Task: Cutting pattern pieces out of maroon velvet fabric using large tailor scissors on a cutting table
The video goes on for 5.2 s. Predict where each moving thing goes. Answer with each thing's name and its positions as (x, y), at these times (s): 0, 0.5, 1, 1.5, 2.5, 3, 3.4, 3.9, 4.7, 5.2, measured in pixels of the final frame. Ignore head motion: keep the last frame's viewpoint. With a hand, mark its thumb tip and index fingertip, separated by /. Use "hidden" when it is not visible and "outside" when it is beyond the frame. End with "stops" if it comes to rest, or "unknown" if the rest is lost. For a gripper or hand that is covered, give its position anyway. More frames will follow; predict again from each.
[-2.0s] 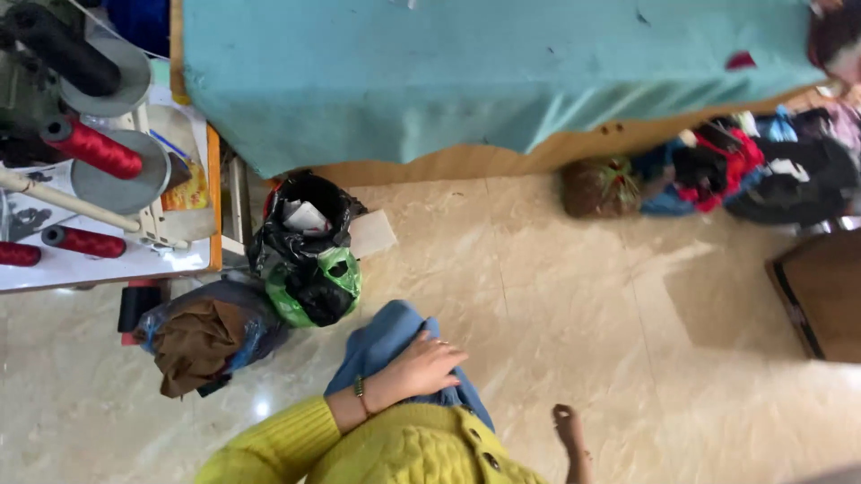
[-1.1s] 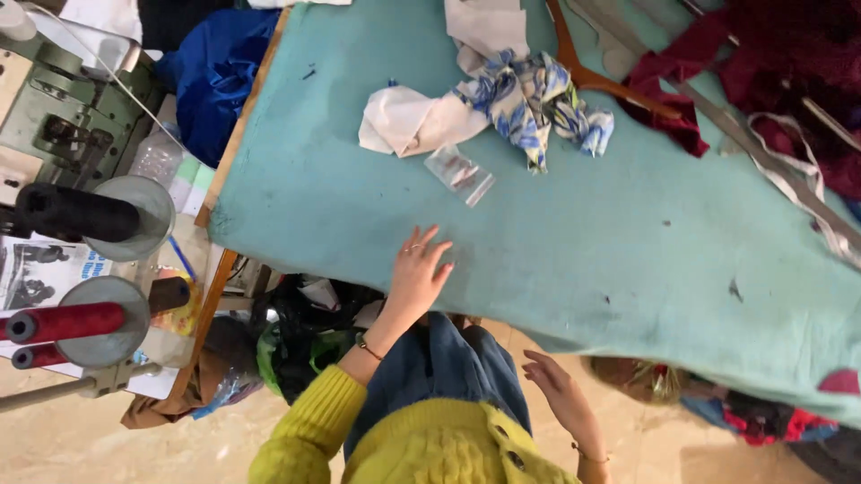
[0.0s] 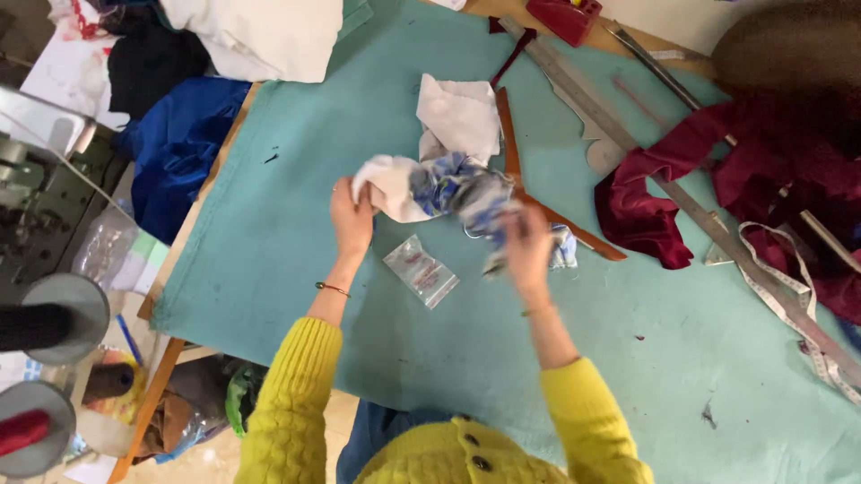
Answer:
white fabric scrap: (387, 184) (399, 62) (448, 39) (448, 39) (442, 60) (504, 161) (505, 176) (563, 461) outside outside
white fabric scrap: (459, 118) (459, 118) (459, 118) (459, 118) (459, 118) (459, 118) (456, 191) (573, 364) hidden hidden
large blue floral fabric scrap: (471, 199) (721, 178) (583, 143) (388, 66) (418, 87) (443, 120) (442, 122) (513, 340) outside outside
small blue floral fabric scrap: (561, 246) (561, 246) (561, 246) (539, 221) (605, 311) (575, 348) (559, 340) hidden hidden hidden
teal table cover: (498, 302) (498, 302) (498, 302) (498, 302) (498, 302) (498, 302) (498, 302) (498, 302) (498, 302) (530, 267)
left hand: (369, 190)/(364, 185) (413, 111)/(365, 80) (520, 155)/(532, 133) (430, 106)/(395, 67) (426, 106)/(410, 113) (462, 205)/(447, 136) (441, 170)/(449, 144) (503, 362)/(500, 340) outside outside
right hand: (503, 220)/(502, 215) (804, 187)/(804, 167) (657, 161)/(621, 151) (599, 226)/(595, 224) (709, 301)/(702, 301) (663, 357)/(666, 352) (565, 362)/(583, 336) (574, 350)/(569, 343) (518, 402)/(510, 392) (471, 406)/(459, 399)

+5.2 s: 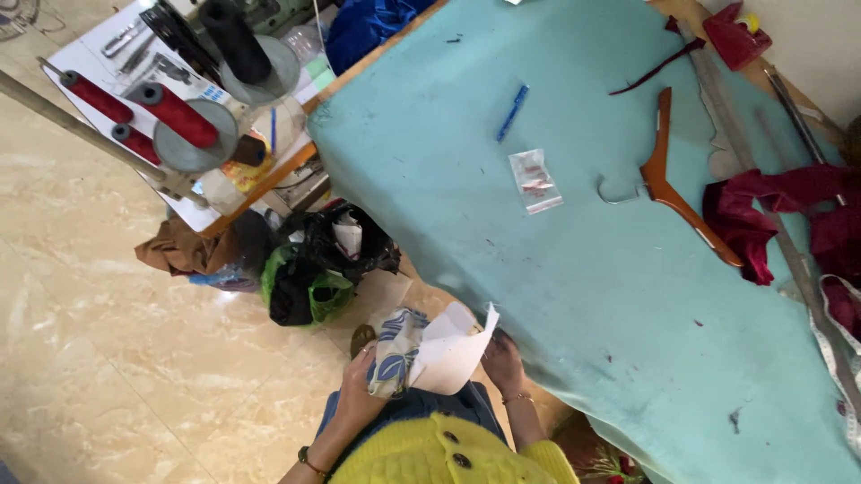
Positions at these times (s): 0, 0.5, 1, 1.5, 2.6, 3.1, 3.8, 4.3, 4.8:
white fabric scrap: (449, 355) (348, 321) (334, 313) (299, 310) (306, 310) (402, 326) (416, 289) (428, 270) (428, 270)
white fabric scrap: hidden hidden (322, 275) (335, 271) (339, 271) hidden hidden hidden hidden
large blue floral fabric scrap: (396, 350) (276, 316) (244, 310) (230, 312) (238, 307) (325, 302) (377, 227) (371, 209) (351, 182)
teal table cover: (605, 249) (579, 235) (570, 184) (563, 204) stops
wooden drawer: hidden hidden (420, 265) (420, 265) (430, 278) (416, 306) (412, 303) (423, 290) (427, 289)
left hand: (404, 369)/(396, 343) (304, 345)/(296, 321) (294, 345)/(278, 317) (277, 354)/(254, 329) (271, 348)/(252, 320) (344, 326)/(348, 306) (383, 272)/(394, 236) (388, 222)/(374, 211) (355, 171)/(357, 172)
right hand: (508, 334)/(496, 329) (528, 330)/(507, 323) (597, 256)/(594, 257) (462, 272)/(493, 269) (462, 316)/(486, 313) (440, 357)/(456, 350) (418, 357)/(441, 364) (434, 343)/(458, 338) (438, 329)/(464, 325)

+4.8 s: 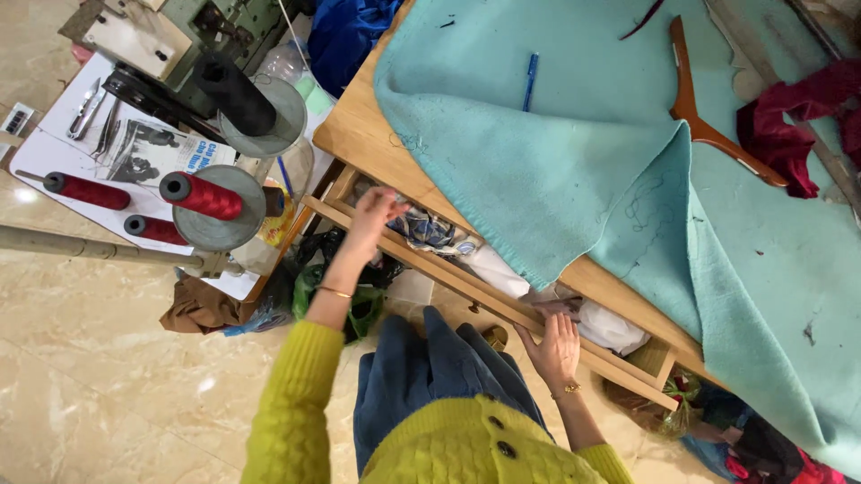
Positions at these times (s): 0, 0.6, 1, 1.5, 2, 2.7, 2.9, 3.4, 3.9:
teal table cover: (612, 168) (612, 168) (613, 184) (611, 241) (625, 230) stops
wooden drawer: (491, 290) (497, 271) (513, 263) (513, 263) hidden hidden hidden hidden hidden
small clear zip bag: hidden hidden hidden (565, 154) (565, 154) (565, 154) (565, 154) (661, 85) (788, 9)
large maroon velvet fabric: (794, 121) (794, 121) (794, 121) (794, 121) (794, 121) (794, 121) (794, 121) (794, 121) outside
left hand: (394, 195)/(395, 195) (398, 273)/(395, 265) (404, 309)/(405, 303) (369, 296)/(388, 287) (386, 285)/(385, 274) (545, 276)/(551, 244) (583, 232)/(583, 191) (618, 129)/(615, 99) (652, 98)/(636, 59)
right hand: (514, 326)/(539, 315) (531, 294)/(566, 277) (549, 278)/(558, 253) (418, 367)/(403, 352) (532, 332)/(527, 323) (570, 371)/(568, 366) (621, 330)/(615, 315) (783, 272)/(792, 258) (798, 156)/(849, 126)

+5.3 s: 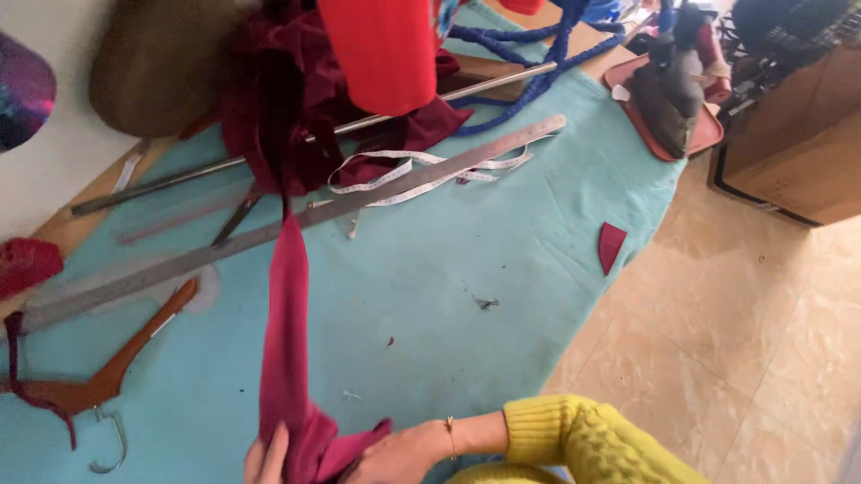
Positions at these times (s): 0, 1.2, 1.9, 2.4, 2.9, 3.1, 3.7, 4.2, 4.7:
large maroon velvet fabric: (299, 202) (344, 261) (256, 294) outside (344, 452) outside outside (282, 404) outside
left hand: (339, 414)/(327, 377) outside (304, 477)/(317, 436) outside outside outside outside outside outside
right hand: outside (499, 428)/(455, 459) outside (407, 265)/(391, 277) unknown

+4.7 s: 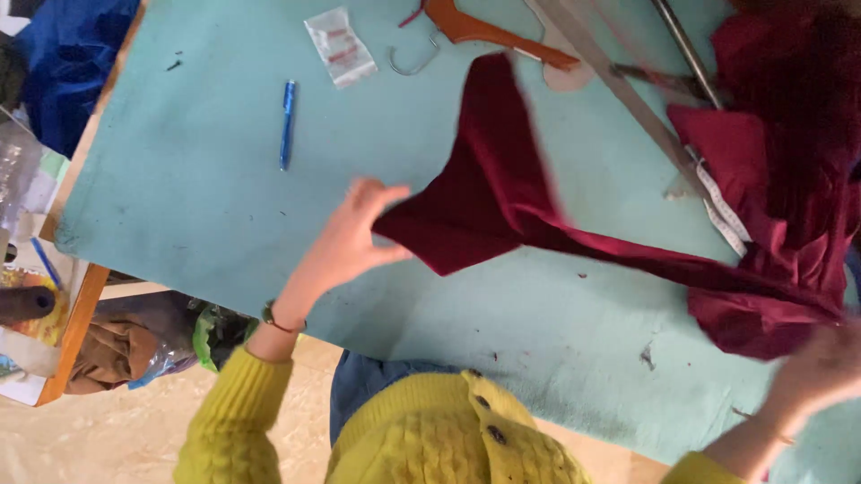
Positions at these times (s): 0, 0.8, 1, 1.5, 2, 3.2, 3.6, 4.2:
large maroon velvet fabric: (767, 255) (767, 267) (784, 257) (720, 227) (674, 190) (368, 203) (344, 115) (299, 33)
maroon velvet scrap strip: hidden hidden hidden hidden hidden (771, 147) (810, 139) (773, 147)
left hand: (394, 238)/(401, 189) (367, 164)/(355, 154) (505, 313)/(530, 259) (212, 167)/(238, 168) (390, 188)/(395, 184) (471, 336)/(490, 263) (346, 94)/(324, 53) (401, 92)/(392, 52)
right hand: (819, 327)/(805, 350) (660, 302)/(656, 304) (501, 290)/(494, 279) (637, 289)/(646, 265) (595, 255)/(593, 268) (745, 163)/(826, 140) outside (582, 299)/(560, 281)

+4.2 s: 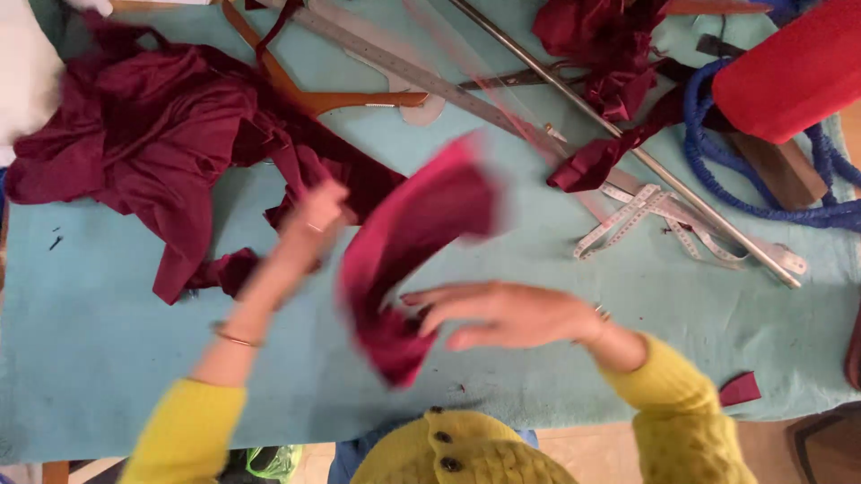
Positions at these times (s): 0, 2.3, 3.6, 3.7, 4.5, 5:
maroon velvet piece with curved edge: (410, 249) (345, 324) (498, 295) (505, 292) (506, 267) (525, 253)
left hand: (273, 180)/(248, 151) (220, 321)/(225, 284) (315, 354)/(310, 345) (349, 346)/(345, 333) (434, 384)/(446, 349) (433, 366)/(442, 339)
right hand: (457, 323)/(435, 313) (739, 216)/(746, 207) (692, 323)/(677, 305) (690, 315)/(679, 301) (656, 265)/(670, 252) (603, 116)/(622, 85)

